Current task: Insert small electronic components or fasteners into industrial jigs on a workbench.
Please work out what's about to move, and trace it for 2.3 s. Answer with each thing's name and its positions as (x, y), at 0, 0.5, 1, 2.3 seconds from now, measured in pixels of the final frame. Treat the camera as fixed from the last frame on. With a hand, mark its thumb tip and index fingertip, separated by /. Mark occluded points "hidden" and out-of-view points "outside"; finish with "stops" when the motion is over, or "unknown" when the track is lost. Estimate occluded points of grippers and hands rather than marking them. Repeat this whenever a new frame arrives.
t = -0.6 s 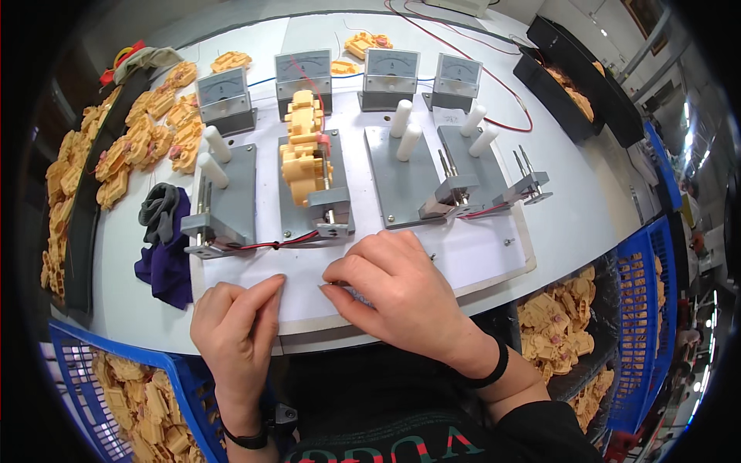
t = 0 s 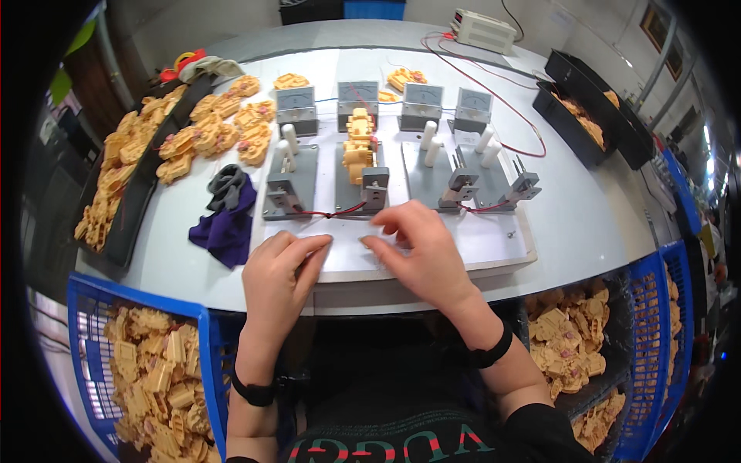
yellow plastic gearbox: (359, 145) (362, 129) (383, 153) hidden
left hand: (320, 256)/(323, 240) (383, 148)/(364, 114) (386, 173)/(419, 81) (211, 234)/(229, 209)
right hand: (368, 241)/(380, 221) (363, 218)/(376, 172) (432, 224)/(429, 173) (544, 281)/(553, 239)

